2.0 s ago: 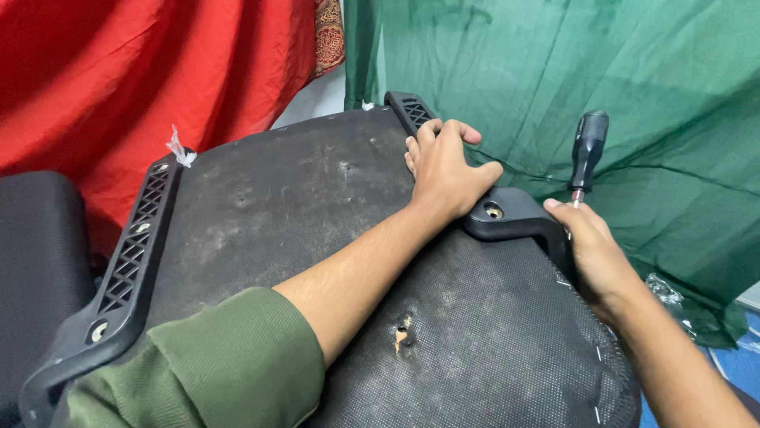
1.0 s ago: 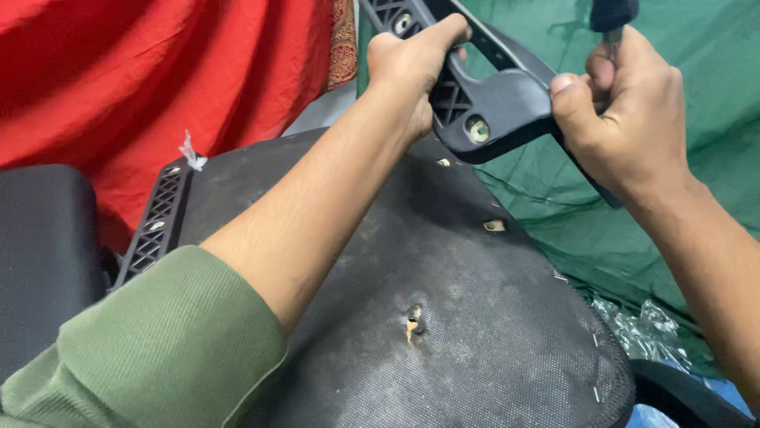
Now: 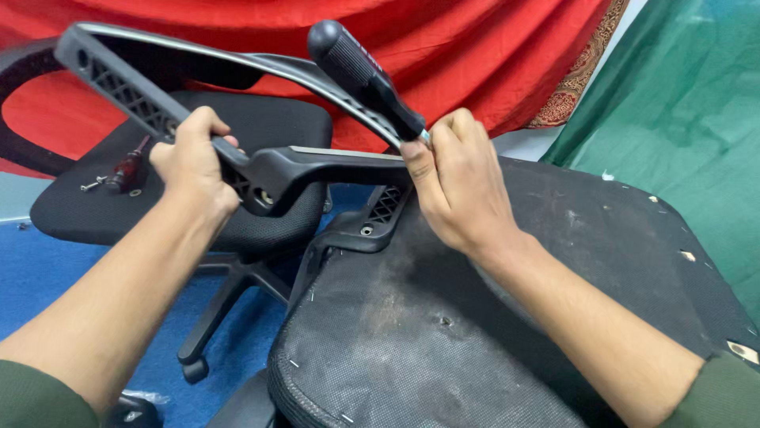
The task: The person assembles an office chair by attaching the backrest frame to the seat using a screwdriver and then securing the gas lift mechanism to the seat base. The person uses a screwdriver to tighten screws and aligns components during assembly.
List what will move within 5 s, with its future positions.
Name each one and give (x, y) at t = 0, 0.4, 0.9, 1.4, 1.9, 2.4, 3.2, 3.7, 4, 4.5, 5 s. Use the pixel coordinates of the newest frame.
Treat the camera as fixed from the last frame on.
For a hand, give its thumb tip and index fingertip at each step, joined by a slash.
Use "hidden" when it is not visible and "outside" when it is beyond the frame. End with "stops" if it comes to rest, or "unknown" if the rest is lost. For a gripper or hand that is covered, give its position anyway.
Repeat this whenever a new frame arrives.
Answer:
black-handled screwdriver: (386, 101) (328, 192) (343, 182) (411, 150) (455, 157) (447, 164) (466, 129) (444, 82) (439, 81) (428, 76) (423, 77)
black plastic loop armrest: (237, 125) (138, 153) (161, 178) (167, 184) (177, 173) stops
small metal screw: (391, 142) (391, 142) (391, 142) (391, 142) (391, 142) (391, 142) (391, 142) (391, 142) (391, 142) (391, 142) (408, 129)
left hand: (220, 123)/(205, 132) (129, 165)/(117, 176) (160, 184)/(134, 193) (170, 191)/(111, 221) (264, 185)/(255, 181) (384, 223)/(359, 233) (411, 233)/(370, 239) (422, 230)/(381, 240) (415, 222)/(383, 244) (423, 58)/(417, 53) (432, 52)/(428, 63)
right hand: (405, 143)/(430, 152) (352, 222)/(376, 231) (363, 213)/(387, 231) (417, 181)/(401, 189) (433, 177)/(429, 186) (430, 186)/(426, 200) (437, 157)/(457, 129) (432, 94)/(437, 71) (426, 98)/(442, 83) (422, 95)/(427, 79) (409, 94)/(424, 81)

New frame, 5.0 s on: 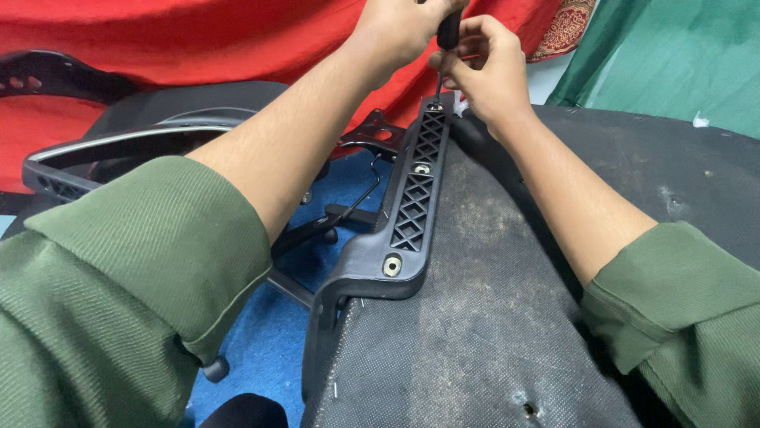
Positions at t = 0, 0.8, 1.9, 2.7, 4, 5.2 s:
black-handled screwdriver: (448, 33) (448, 44) (445, 40) (451, 39) (450, 49) (446, 56)
small metal screw: (436, 108) (426, 117) (422, 117) (432, 115) (428, 119) (425, 123)
left hand: outside/(452, 14) (464, 12)/(453, 16) (441, 20)/(435, 39) (456, 28)/(451, 42) (460, 34)/(456, 41) (450, 50)/(447, 51)
right hand: (431, 58)/(449, 38) (437, 47)/(462, 39) (438, 34)/(445, 27) (458, 24)/(449, 20) (450, 38)/(462, 45) (448, 39)/(447, 45)

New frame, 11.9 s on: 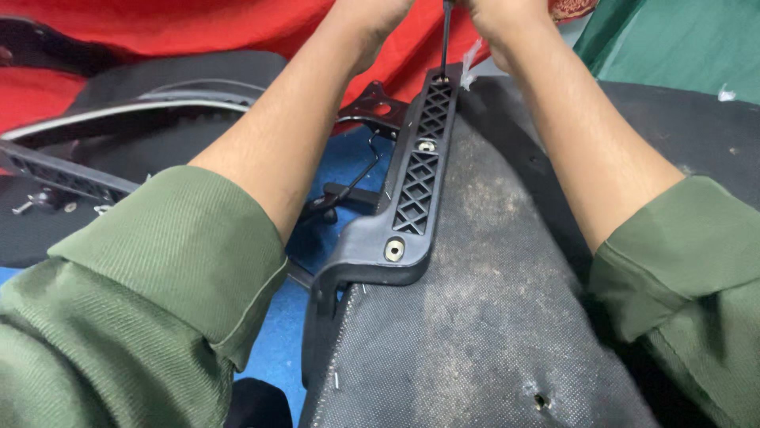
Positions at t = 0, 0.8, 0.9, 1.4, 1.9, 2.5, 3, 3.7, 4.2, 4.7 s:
black-handled screwdriver: (448, 12) outside outside (443, 4) outside outside outside outside outside outside
small metal screw: (442, 80) (433, 95) (430, 97) (428, 102) (436, 93) (438, 89) (440, 90) (440, 89) stops
left hand: (436, 6)/(432, 15) outside outside outside outside outside outside outside outside outside

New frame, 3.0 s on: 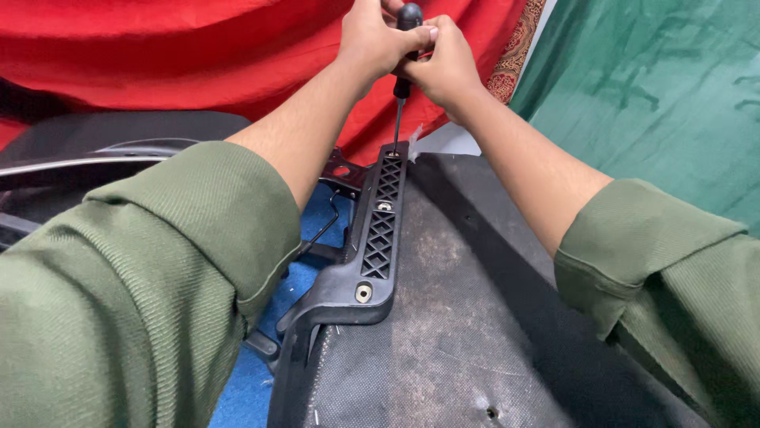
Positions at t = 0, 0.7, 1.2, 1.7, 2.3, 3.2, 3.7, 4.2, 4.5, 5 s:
left hand: (432, 31)/(397, 12) (417, 25)/(395, 10) (414, 17)/(415, 15) (422, 12)/(403, 13) (408, 8)/(404, 24) (419, 18)/(419, 39) (424, 16)/(423, 35) (412, 10)/(417, 36) (416, 15)/(408, 26) (408, 21)/(398, 6)
right hand: (392, 62)/(418, 39) (399, 57)/(413, 39) (408, 33)/(402, 38) (401, 41)/(422, 29) (397, 34)/(395, 34) (400, 40)/(398, 41) (401, 39)/(413, 40) (395, 35)/(401, 31) (385, 45)/(389, 36) (401, 40)/(401, 40)

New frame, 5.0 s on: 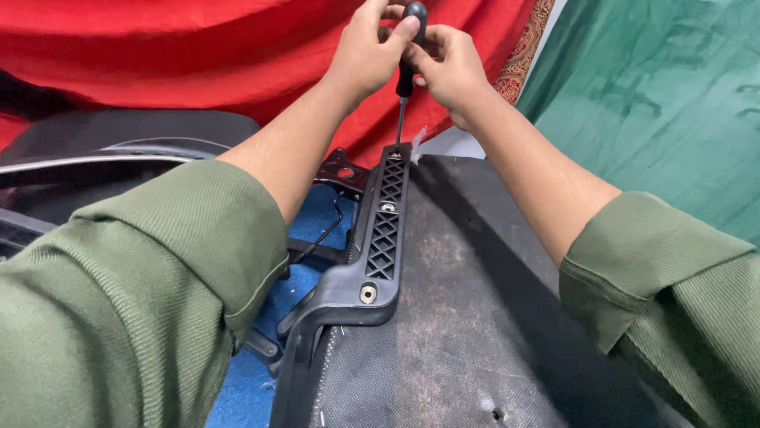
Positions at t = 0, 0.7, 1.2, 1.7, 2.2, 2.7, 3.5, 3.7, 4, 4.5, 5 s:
black-handled screwdriver: (406, 78) (407, 80) (403, 79) (405, 77) (409, 78) (419, 73) (545, 178) (554, 182) (557, 185) (561, 187) (567, 187)
left hand: (412, 26)/(402, 11) (419, 13)/outside (429, 6)/(407, 0) (432, 9)/(403, 9) (446, 17)/(414, 17) (385, 88)/(385, 79) (380, 149)/(368, 149) (383, 150)/(375, 152) (394, 148)/(376, 152) (399, 144)/(384, 147) (406, 144)/(391, 143)
right hand: (405, 45)/(405, 44) (408, 43)/(407, 43) (399, 43)/(411, 35) (395, 47)/(417, 28) (398, 62)/(421, 37) (427, 57)/(431, 34) (578, 166)/(567, 160) (586, 174)/(575, 172) (587, 176)/(573, 174) (594, 177)/(578, 176) (601, 177)/(587, 177)

